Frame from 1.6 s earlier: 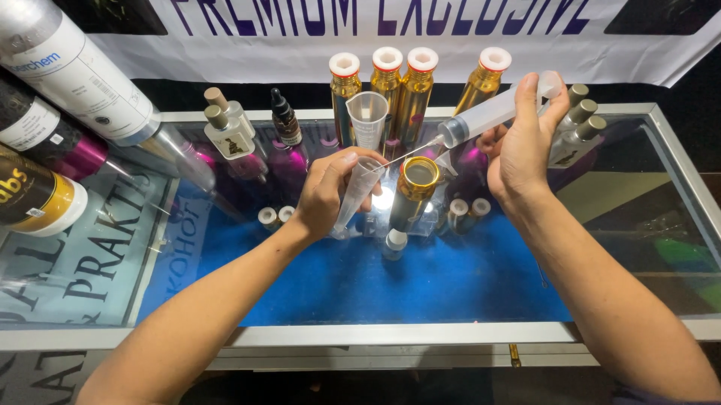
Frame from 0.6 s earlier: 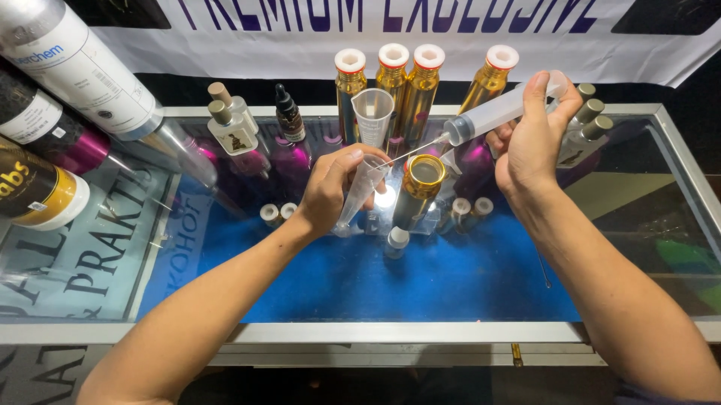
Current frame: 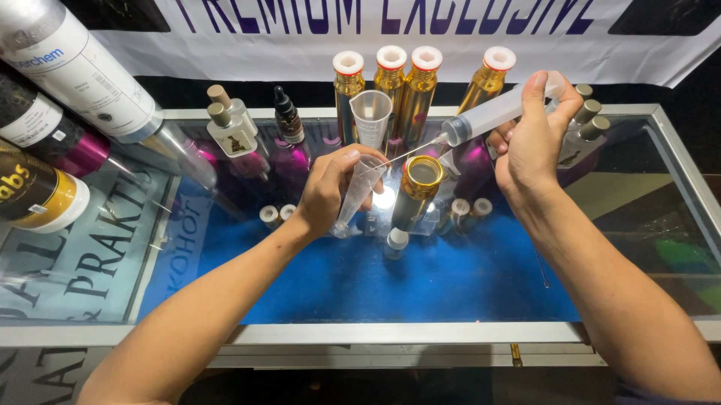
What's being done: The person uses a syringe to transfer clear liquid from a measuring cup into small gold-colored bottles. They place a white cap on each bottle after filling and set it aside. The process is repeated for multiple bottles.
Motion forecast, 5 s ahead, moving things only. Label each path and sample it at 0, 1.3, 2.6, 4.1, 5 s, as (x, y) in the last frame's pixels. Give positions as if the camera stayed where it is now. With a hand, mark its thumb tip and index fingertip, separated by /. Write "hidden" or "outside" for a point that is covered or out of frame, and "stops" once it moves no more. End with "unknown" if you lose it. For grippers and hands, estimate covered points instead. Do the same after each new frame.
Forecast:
small clear conical measuring cup: (359, 189) (357, 186) (323, 156) (319, 146) (339, 152)
left hand: (354, 154)/(386, 168) (349, 153)/(383, 168) (293, 134)/(324, 121) (288, 132)/(311, 111) (332, 131)/(353, 132)
right hand: (542, 75)/(542, 83) (548, 74)/(542, 86) (552, 77)/(543, 85) (551, 77)/(541, 83) (564, 75)/(553, 82)

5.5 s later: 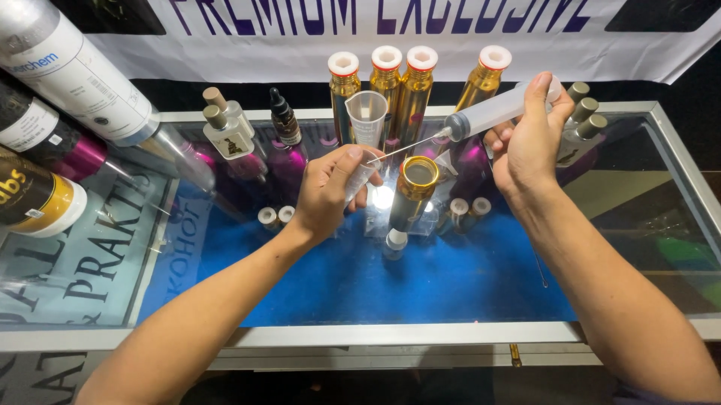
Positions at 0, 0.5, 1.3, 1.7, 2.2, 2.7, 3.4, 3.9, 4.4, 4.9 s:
large clear syringe with needle: (498, 109) (499, 109) (499, 106) (500, 107) (499, 106) (500, 107) (503, 105) (504, 104) (522, 102) (519, 106)
small clear conical measuring cup: (357, 179) (355, 180) (345, 173) (310, 149) stops
gold metal bottle: (412, 194) (412, 194) (412, 194) (412, 194) (412, 194) (412, 194) (412, 194) (409, 196) (370, 211) (370, 214)
left hand: (356, 149)/(383, 156) (355, 153)/(382, 167) (338, 145)/(368, 154) (287, 127)/(314, 122) (279, 125)/(304, 114) (269, 125)/(281, 111) (367, 185)/(362, 180) (407, 204)/(419, 171) (370, 188)/(392, 205) (372, 192)/(393, 211)
right hand: (550, 75)/(547, 80) (549, 76)/(539, 88) (551, 76)/(541, 85) (551, 75)/(541, 84) (553, 74)/(542, 82) (553, 75)/(542, 83) (556, 76)/(543, 84) (559, 74)/(545, 83) (584, 66)/(545, 93) (580, 67)/(558, 77)

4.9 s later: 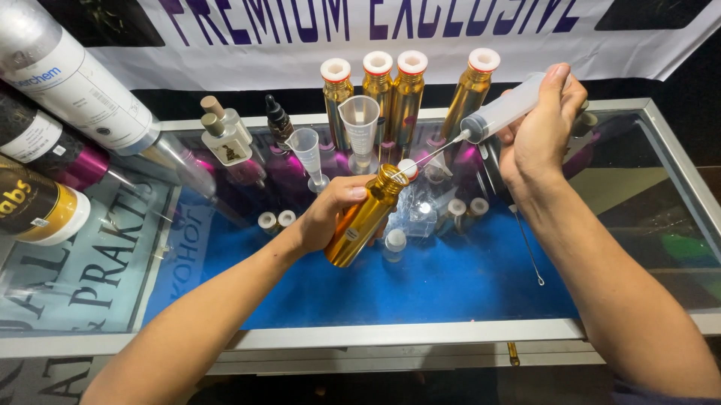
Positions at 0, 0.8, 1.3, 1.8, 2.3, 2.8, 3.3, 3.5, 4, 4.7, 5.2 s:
large clear syringe with needle: (509, 107) (522, 104) (465, 173) (463, 180) (462, 180) (459, 179) (455, 174) (454, 172) (449, 166) hidden hidden
gold metal bottle: (365, 216) (365, 211) (377, 196) (385, 194) (384, 197) (386, 200) (387, 199) stops
white bottle cap with red ring: (407, 170) (407, 170) (407, 170) (407, 170) (407, 170) (407, 170) (411, 158) (413, 153) (418, 139) (394, 170) (394, 170)
left hand: (365, 194)/(387, 213) (362, 191)/(391, 202) (366, 186)/(391, 164) (375, 190)/(398, 166) (371, 194)/(398, 169) (373, 200)/(400, 174) (379, 205)/(402, 174) (388, 213)/(404, 174) (397, 211)/(405, 173) stops
right hand: (566, 68)/(547, 77) (584, 72)/(548, 83) (431, 131)/(444, 114) (433, 150)/(451, 132) (440, 156)/(449, 130) (441, 160)/(451, 128) (408, 181)/(397, 164) (409, 183)/(399, 169) (417, 145)/(415, 125) (388, 187)/(389, 169) (401, 187)/(388, 141)

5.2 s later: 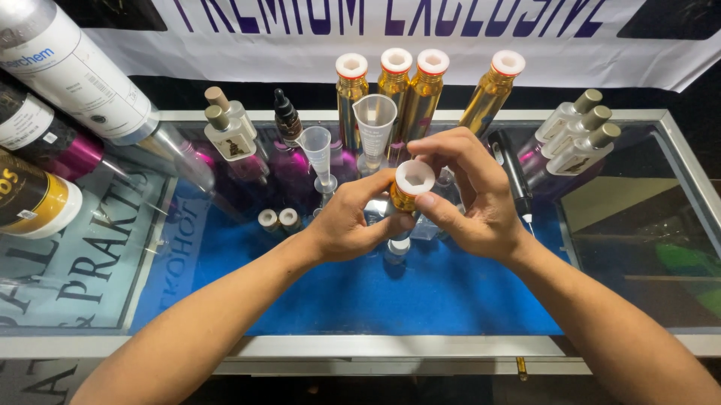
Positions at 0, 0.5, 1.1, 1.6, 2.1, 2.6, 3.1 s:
left hand: (418, 219)/(425, 179) (418, 220)/(425, 180) (418, 219)/(425, 181) (418, 220)/(425, 181) (420, 220)/(426, 182) (420, 218)/(420, 174) (412, 238)/(396, 198)
right hand: (422, 196)/(410, 147) (416, 199)/(411, 152) (428, 196)/(416, 144) (436, 181)/(402, 151) (425, 193)/(406, 154) (438, 178)/(408, 139) (427, 179)/(443, 177)

